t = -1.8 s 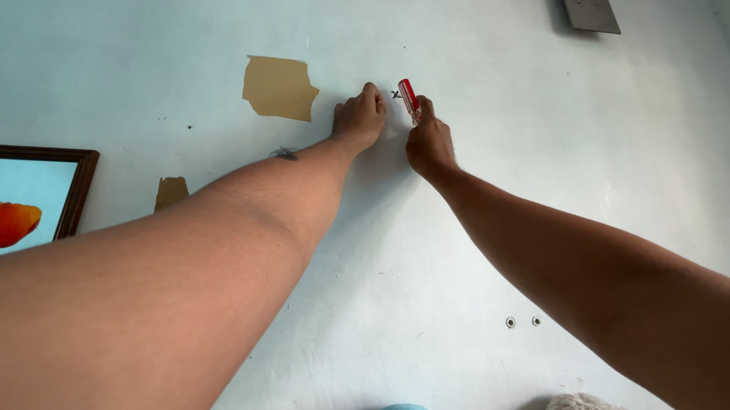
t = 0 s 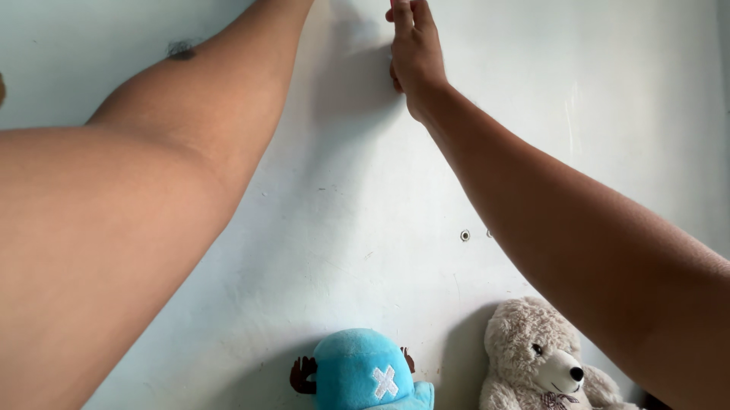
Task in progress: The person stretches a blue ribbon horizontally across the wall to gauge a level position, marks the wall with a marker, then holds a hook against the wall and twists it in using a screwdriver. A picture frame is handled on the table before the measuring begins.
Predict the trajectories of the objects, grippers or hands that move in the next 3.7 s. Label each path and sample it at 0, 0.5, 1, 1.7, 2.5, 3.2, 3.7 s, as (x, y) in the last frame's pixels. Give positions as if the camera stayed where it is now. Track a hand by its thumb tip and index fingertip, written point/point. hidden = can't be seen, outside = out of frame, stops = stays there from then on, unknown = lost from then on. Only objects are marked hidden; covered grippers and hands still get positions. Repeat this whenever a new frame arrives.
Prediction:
red-handled screwdriver: hidden (407, 13) outside outside outside outside outside
right hand: outside/(390, 14) outside/(390, 10) outside/(393, 22) outside outside outside outside

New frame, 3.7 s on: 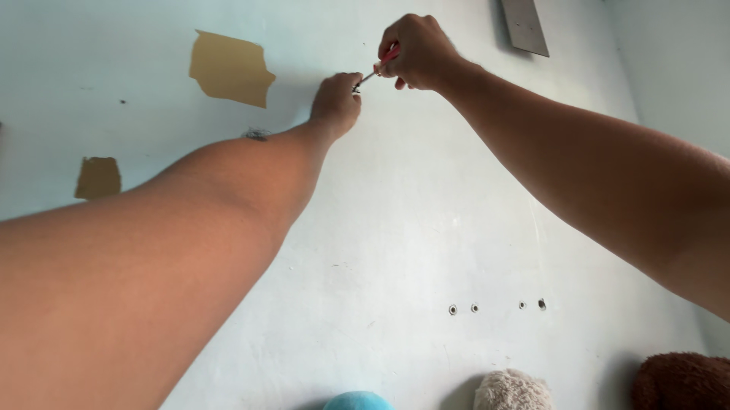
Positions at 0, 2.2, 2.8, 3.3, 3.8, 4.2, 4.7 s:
red-handled screwdriver: (383, 63) hidden hidden (366, 75) (378, 68) (375, 61) (371, 53)
left hand: (360, 90)/(363, 69) (348, 125)/(349, 96) (346, 126)/(348, 105) (347, 127)/(350, 106) (338, 135)/(347, 108) (336, 137)/(343, 109) (330, 137)/(337, 112)

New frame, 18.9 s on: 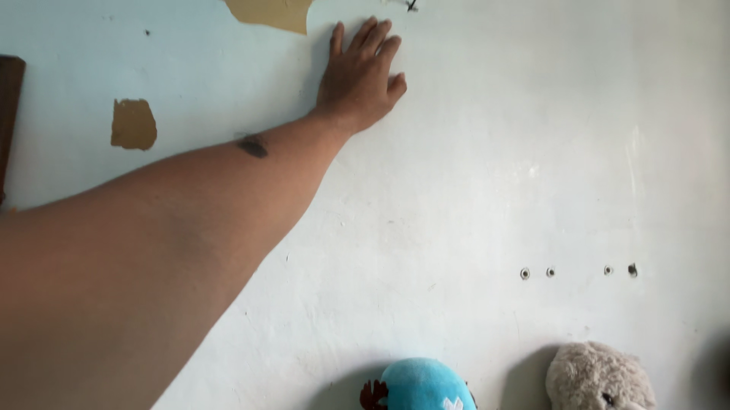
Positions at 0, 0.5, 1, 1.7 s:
red-handled screwdriver: hidden hidden outside (466, 65)
left hand: (398, 76)/(393, 39) (398, 76)/(394, 39) (399, 75)/(394, 36) (399, 108)/(395, 54)

